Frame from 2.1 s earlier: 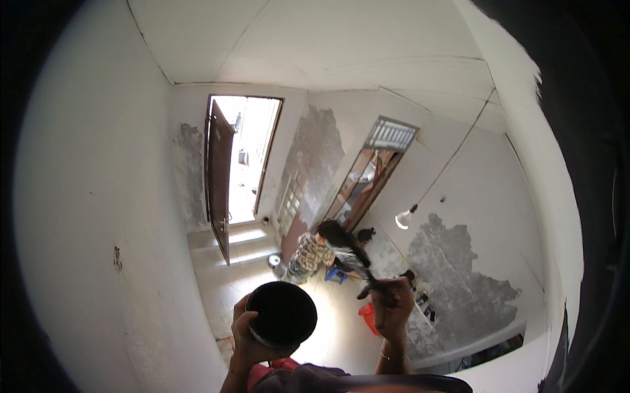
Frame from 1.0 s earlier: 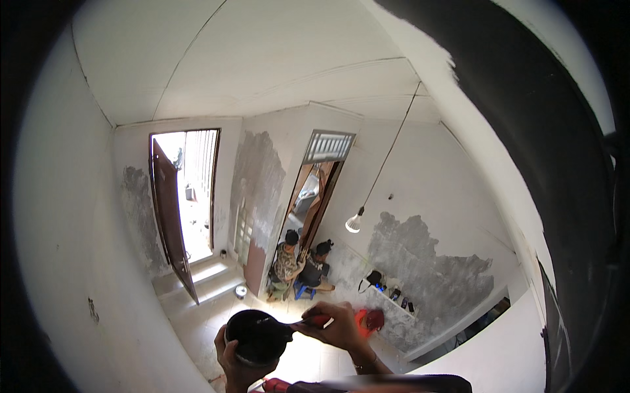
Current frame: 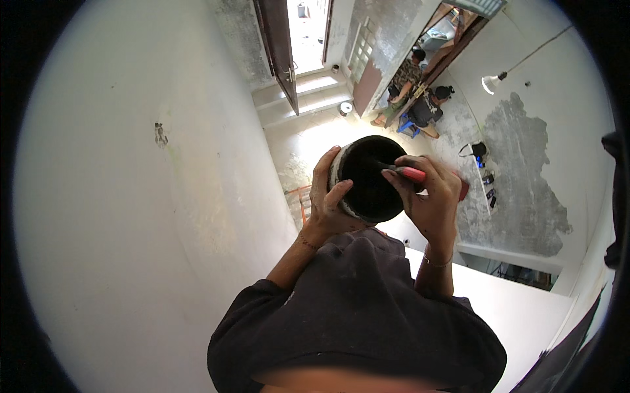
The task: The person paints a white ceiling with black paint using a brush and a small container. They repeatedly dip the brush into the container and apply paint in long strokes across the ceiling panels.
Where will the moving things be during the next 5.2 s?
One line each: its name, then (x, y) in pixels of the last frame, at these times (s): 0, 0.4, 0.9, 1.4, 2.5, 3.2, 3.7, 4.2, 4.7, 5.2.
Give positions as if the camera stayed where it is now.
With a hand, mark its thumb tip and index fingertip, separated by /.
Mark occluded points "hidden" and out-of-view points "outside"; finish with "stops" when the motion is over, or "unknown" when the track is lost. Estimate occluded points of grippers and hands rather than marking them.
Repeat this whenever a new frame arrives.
small round container of black paint: (371, 179) (373, 178) (371, 173) (363, 164) (352, 154) (360, 158) (359, 162) (360, 165) (356, 166) (352, 168)
paintbrush with red-tipped handle: (392, 168) (395, 166) (422, 164) (436, 158) (441, 123) hidden hidden hidden hidden hidden
left hand: (381, 217)/(351, 178) (382, 220)/(355, 178) (381, 209)/(351, 170) (378, 199)/(343, 160) (367, 184)/(330, 149) (373, 191)/(338, 156) (375, 192)/(336, 161) (376, 195)/(337, 165) (374, 197)/(333, 166) (370, 198)/(328, 168)
right hand: (385, 173)/(399, 162) (389, 168)/(404, 156) (438, 155)/(448, 154) (477, 147)/(473, 152) (469, 158)/(447, 144) unknown

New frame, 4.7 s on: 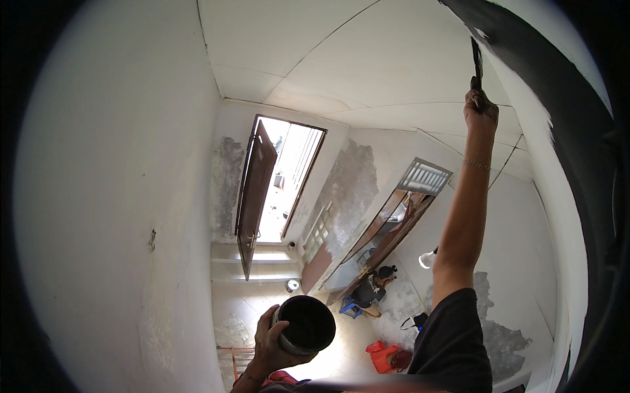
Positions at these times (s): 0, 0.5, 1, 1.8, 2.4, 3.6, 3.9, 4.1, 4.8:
paintbrush with red-tipped handle: (478, 73) (479, 68) (454, 33) (474, 59) (471, 46) (500, 87) (479, 64) (495, 82) (470, 59)
left hand: (315, 351)/(289, 321) (312, 351)/(285, 322) (305, 351)/(275, 324) (307, 352)/(278, 325) (309, 351)/(274, 326) (314, 354)/(286, 324) stops
right hand: (478, 88)/(473, 79) (480, 77)/(476, 72) (460, 51)/(456, 49) (469, 68)/(469, 69) (475, 61)/(469, 56) (500, 104)/(492, 92) (484, 80)/(479, 73) (495, 99)/(487, 87) (476, 77)/(469, 70)

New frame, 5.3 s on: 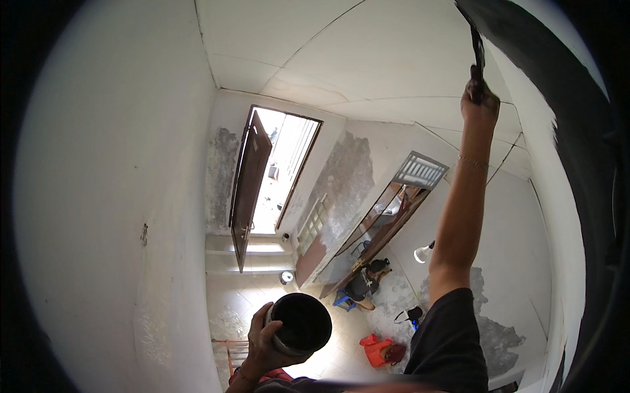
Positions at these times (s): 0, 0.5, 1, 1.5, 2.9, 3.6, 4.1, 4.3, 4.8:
small round container of black paint: (299, 324) (296, 321) (291, 322) (294, 324) (297, 326) (304, 325) (303, 319) (301, 317) (312, 324)
paintbrush with red-tipped handle: (479, 62) (482, 66) (454, 25) (437, 28) (502, 77) (522, 125) (457, 245) (359, 315) (345, 328)
left hand: (311, 351)/(283, 320) (308, 348)/(279, 318) (304, 348)/(274, 319) (306, 350)/(278, 320) (309, 353)/(279, 324) (312, 352)/(288, 321) (314, 345)/(286, 314) (311, 339)/(286, 311) (317, 348)/(298, 318)
right hand: (487, 81)/(480, 69) (480, 78)/(474, 70) (454, 39)/(449, 30) (440, 44)/(435, 35) (498, 95)/(496, 85) (520, 155)/(517, 135) (459, 273)/(459, 263) (380, 313)/(383, 310) (347, 326)/(360, 324)

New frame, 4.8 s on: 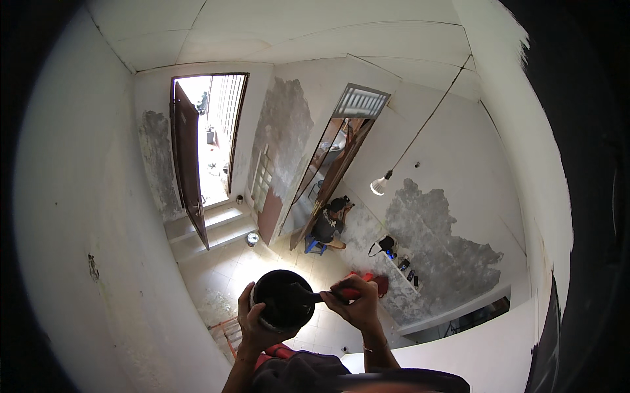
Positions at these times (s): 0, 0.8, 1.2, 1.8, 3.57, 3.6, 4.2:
small round container of black paint: (282, 301) (295, 305) (292, 308) (286, 307) (283, 296) (284, 296) (291, 301)
paintbrush with red-tipped handle: (317, 297) (316, 292) (310, 296) (313, 294) (331, 286) (329, 286) (338, 295)
left hand: (297, 322)/(264, 301) (310, 331)/(276, 309) (308, 336)/(276, 313) (303, 334)/(268, 311) (297, 317)/(264, 296) (297, 317)/(265, 295) (300, 325)/(272, 300)
right hand: (319, 295)/(332, 288) (310, 296)/(319, 284) (304, 295)/(313, 285) (315, 282)/(326, 281) (339, 276)/(345, 280) (339, 277)/(346, 280) (349, 284)/(356, 286)

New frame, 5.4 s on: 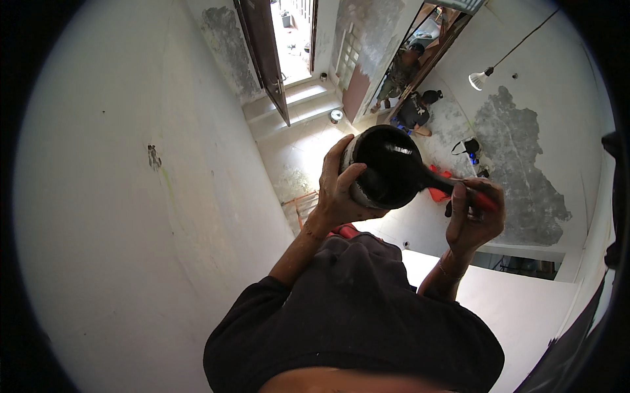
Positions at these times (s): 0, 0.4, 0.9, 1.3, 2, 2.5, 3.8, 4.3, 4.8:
small round container of black paint: (384, 167) (383, 166) (387, 167) (389, 167) (363, 152) (347, 162) (353, 156) (342, 161) (346, 164)
paintbrush with red-tipped handle: (437, 182) (433, 180) (437, 179) (441, 175) (461, 114) hidden hidden hidden hidden
left hand: (390, 201)/(365, 161) (388, 202)/(367, 161) (391, 202)/(370, 161) (394, 200)/(373, 160) (376, 182)/(343, 145) (365, 199)/(317, 153) (380, 191)/(330, 154) (367, 194)/(317, 161) (371, 200)/(321, 166)
right hand: (452, 184)/(465, 180) (449, 175)/(460, 172) (452, 168)/(461, 172) (457, 160)/(462, 167) (475, 142)/(463, 128) unknown

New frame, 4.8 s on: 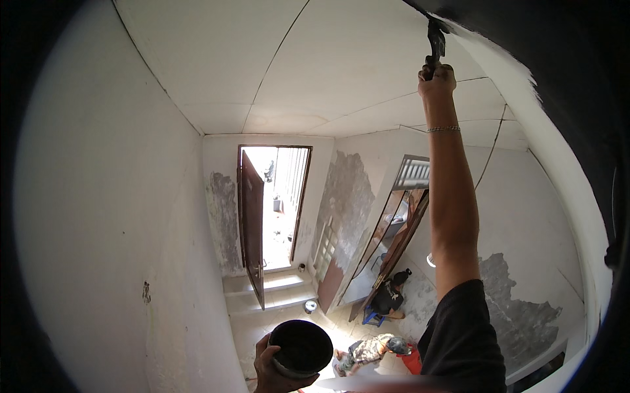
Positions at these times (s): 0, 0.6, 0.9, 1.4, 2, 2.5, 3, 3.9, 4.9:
paintbrush with red-tipped handle: (436, 49) (450, 62) (460, 61) (463, 63) (420, 26) (401, 34) (406, 29) (414, 30) (454, 57)
right hand: (434, 59)/(431, 56) (452, 81)/(443, 71) (461, 75)/(455, 67) (465, 83)/(456, 72) (419, 40)/(417, 38) (408, 50)/(400, 45) (409, 46)/(405, 39) (416, 43)/(413, 40) (458, 70)/(450, 62)

